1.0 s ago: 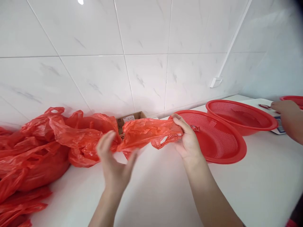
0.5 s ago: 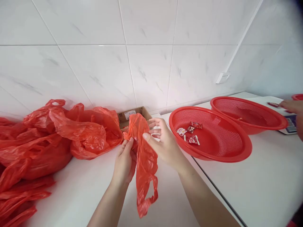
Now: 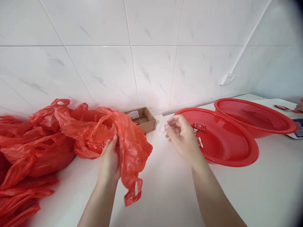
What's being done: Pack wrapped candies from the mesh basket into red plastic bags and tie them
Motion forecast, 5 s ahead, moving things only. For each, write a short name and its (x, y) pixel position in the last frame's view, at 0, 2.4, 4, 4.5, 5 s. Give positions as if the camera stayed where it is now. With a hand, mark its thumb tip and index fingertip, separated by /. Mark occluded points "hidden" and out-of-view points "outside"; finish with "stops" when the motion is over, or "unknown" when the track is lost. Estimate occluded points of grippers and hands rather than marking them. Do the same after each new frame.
red plastic bag: (132, 151) (155, 178) (166, 177) (171, 198) (168, 206)
red square candy packet: (200, 143) (194, 142) (144, 200) stops
dark red candy with white heart label: (195, 131) (195, 131) (195, 131) (188, 131) (183, 131)
left hand: (119, 136)/(119, 138) (135, 176)/(131, 160) (147, 184)/(146, 161) (140, 183)/(135, 160) (139, 195)/(133, 172)
right hand: (165, 128)/(166, 127) (197, 148)/(190, 141) (191, 178)/(195, 175) (182, 140)/(180, 132) (183, 135)/(184, 135)

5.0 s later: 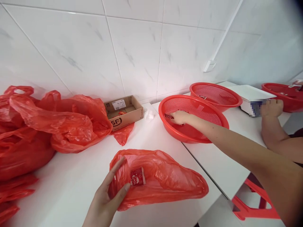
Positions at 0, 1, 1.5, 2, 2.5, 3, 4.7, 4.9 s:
red plastic bag: (156, 180) (150, 176) stops
dark red candy with white heart label: (169, 117) (152, 173) stops
white and pink candy packet: hidden hidden (176, 125) (178, 116) (137, 184) stops
dark red wrapped candy: (184, 112) (184, 112) (184, 112) (183, 112) (181, 112) (179, 119) (149, 167) (149, 167)
red and white wrapped candy: hidden hidden hidden hidden hidden hidden (180, 118) (168, 118)
left hand: (129, 176)/(122, 158) (126, 181)/(116, 158) (126, 181)/(116, 158) (125, 180)/(115, 158) (125, 182)/(112, 159) (125, 179)/(111, 158) stops
right hand: (169, 120)/(171, 120) (170, 136)/(167, 127) (177, 128)/(178, 127) (182, 112)/(179, 110) (177, 119)/(174, 113) (175, 121)/(174, 120) (180, 122)/(179, 119) (168, 124)/(165, 122)

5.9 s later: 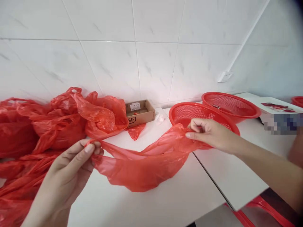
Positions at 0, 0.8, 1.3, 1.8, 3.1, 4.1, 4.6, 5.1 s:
red plastic bag: (142, 165) (140, 149) (130, 156) (136, 151) (139, 155) (140, 155) (139, 153) (140, 156)
left hand: (92, 148)/(93, 146) (114, 114)/(119, 105) (134, 117)/(135, 134) unknown
right hand: (186, 132)/(202, 129) (162, 102)/(162, 97) (143, 126)/(139, 122) (138, 125)/(132, 124) (150, 143)/(153, 142) (154, 142)/(156, 142) (148, 145)/(150, 142) (149, 144)/(150, 144)

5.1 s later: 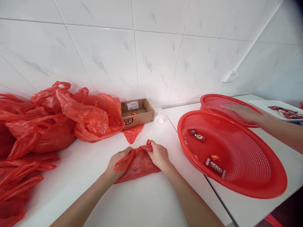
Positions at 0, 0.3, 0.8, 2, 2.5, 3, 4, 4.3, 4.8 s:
red plastic bag: (137, 165) (138, 171) (133, 172) hidden hidden hidden hidden hidden hidden
red plastic bag: hidden hidden hidden hidden hidden hidden (104, 123) (118, 144) (146, 149)
large red bag of plastic bags: (98, 117) (98, 117) (98, 117) (98, 117) (98, 117) (98, 117) (87, 135) (94, 123) (98, 118)
left hand: (131, 157)/(133, 158) (136, 162)/(138, 149) (108, 162)/(117, 167) unknown
right hand: (148, 149)/(149, 148) (146, 152)/(151, 153) (158, 139)/(164, 148) (157, 142)/(160, 144) (156, 143)/(159, 145) (156, 143)/(158, 146) (100, 135)/(100, 134) (126, 127)/(126, 127) (155, 146)/(156, 142)

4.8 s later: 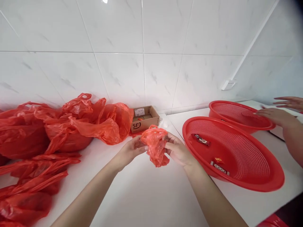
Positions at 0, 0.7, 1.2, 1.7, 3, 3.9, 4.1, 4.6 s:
red plastic bag: (155, 145) (150, 155) (157, 155) (151, 169) (158, 168) (150, 166) stops
dark red candy with white label: (203, 141) (203, 141) (203, 141) (203, 141) hidden (168, 148) (166, 147) (148, 165)
small dark wrapped candy: (196, 136) (196, 136) (196, 136) (196, 136) hidden (155, 151) (155, 151) (155, 154)
left hand: (148, 145)/(150, 138) (116, 152)/(117, 154) (139, 163)/(140, 164) (126, 182)/(128, 185) (140, 159)/(141, 163) (132, 159)/(137, 157) (131, 159)/(136, 157) (130, 159)/(133, 158)
right hand: (162, 142)/(164, 139) (182, 139)/(182, 137) (183, 154)/(182, 150) (164, 174)/(158, 164) unknown

